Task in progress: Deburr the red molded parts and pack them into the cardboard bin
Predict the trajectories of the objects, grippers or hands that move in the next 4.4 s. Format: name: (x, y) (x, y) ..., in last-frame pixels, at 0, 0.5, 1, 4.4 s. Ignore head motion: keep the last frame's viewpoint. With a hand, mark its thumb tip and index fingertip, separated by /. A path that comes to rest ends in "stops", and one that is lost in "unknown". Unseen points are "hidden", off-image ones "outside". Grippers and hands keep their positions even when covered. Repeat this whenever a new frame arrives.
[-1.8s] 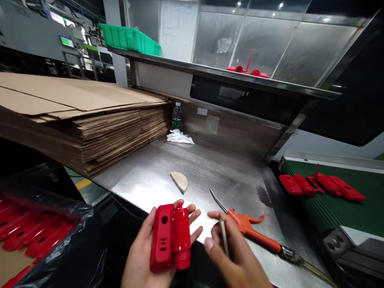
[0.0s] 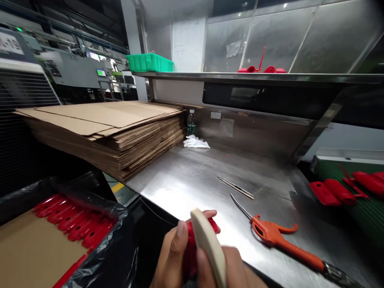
red molded part: hidden hidden (198, 229) (190, 240)
beige half-round pad: hidden (210, 230) (215, 259) (207, 184)
orange air blow gun: (273, 235) (273, 235) (273, 235) outside

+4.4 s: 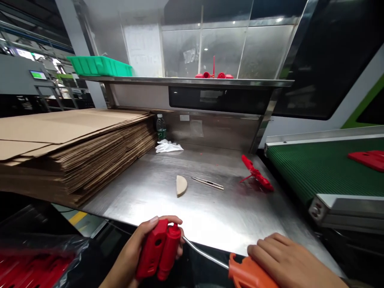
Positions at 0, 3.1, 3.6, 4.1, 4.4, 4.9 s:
red molded part: (160, 250) outside outside hidden hidden hidden
red molded part: (264, 183) (264, 183) (264, 183) (264, 183) (238, 202) (187, 237)
red molded part: (249, 166) (249, 166) (249, 166) (249, 166) (249, 163) (232, 193)
red plastic runner: (249, 178) (249, 178) (249, 178) (249, 178) (238, 188) (214, 211)
orange air blow gun: (247, 274) hidden (229, 216) stops
left hand: (164, 218)/(183, 222) outside unknown

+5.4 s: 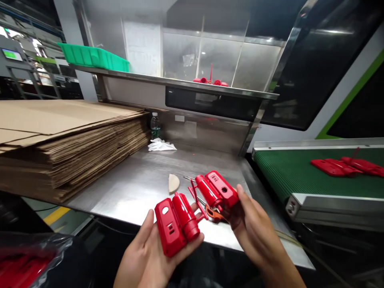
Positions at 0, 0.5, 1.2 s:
red molded part: (176, 223) (195, 216) (168, 240)
red molded part: (217, 191) (224, 190) (221, 225)
red plastic runner: (198, 200) (214, 194) (200, 242)
left hand: (151, 209)/(175, 198) (166, 204)/(199, 191) (150, 215)/(181, 213)
right hand: (238, 188)/(223, 195) (235, 190)/(224, 189) (233, 230)/(219, 218)

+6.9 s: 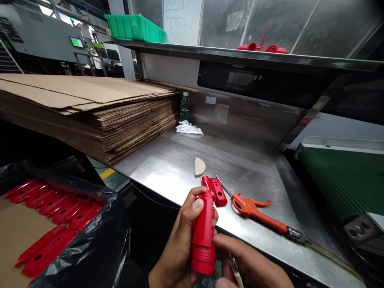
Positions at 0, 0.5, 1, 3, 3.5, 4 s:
red molded part: (204, 232) (176, 227) (171, 230) (164, 210) (167, 218) (170, 227)
slim metal deburring knife: hidden (239, 217) hidden (233, 176) stops
beige half-round pad: (200, 166) (200, 166) (200, 166) hidden hidden (191, 242)
left hand: (199, 197)/(209, 195) (178, 199)/(192, 194) (163, 208)/(170, 190) (142, 198)/(174, 184) unknown

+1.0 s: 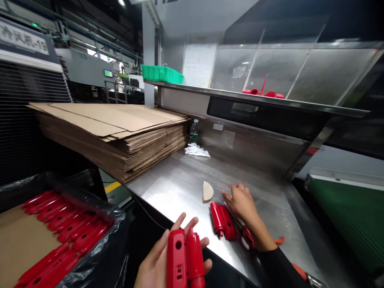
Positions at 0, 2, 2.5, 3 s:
red molded part: (185, 259) (181, 236) (184, 244) (188, 255)
beige half-round pad: (208, 191) hidden hidden (206, 275)
left hand: (178, 234)/(183, 215) (164, 222)/(189, 209) unknown

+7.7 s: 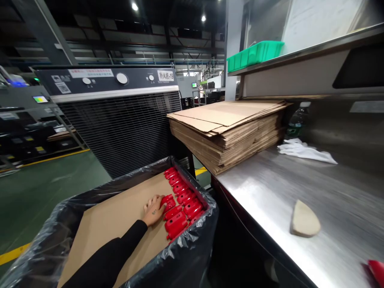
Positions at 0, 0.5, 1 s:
left hand: (166, 204)/(165, 197) (170, 202)/(167, 196) (292, 246)/(292, 233)

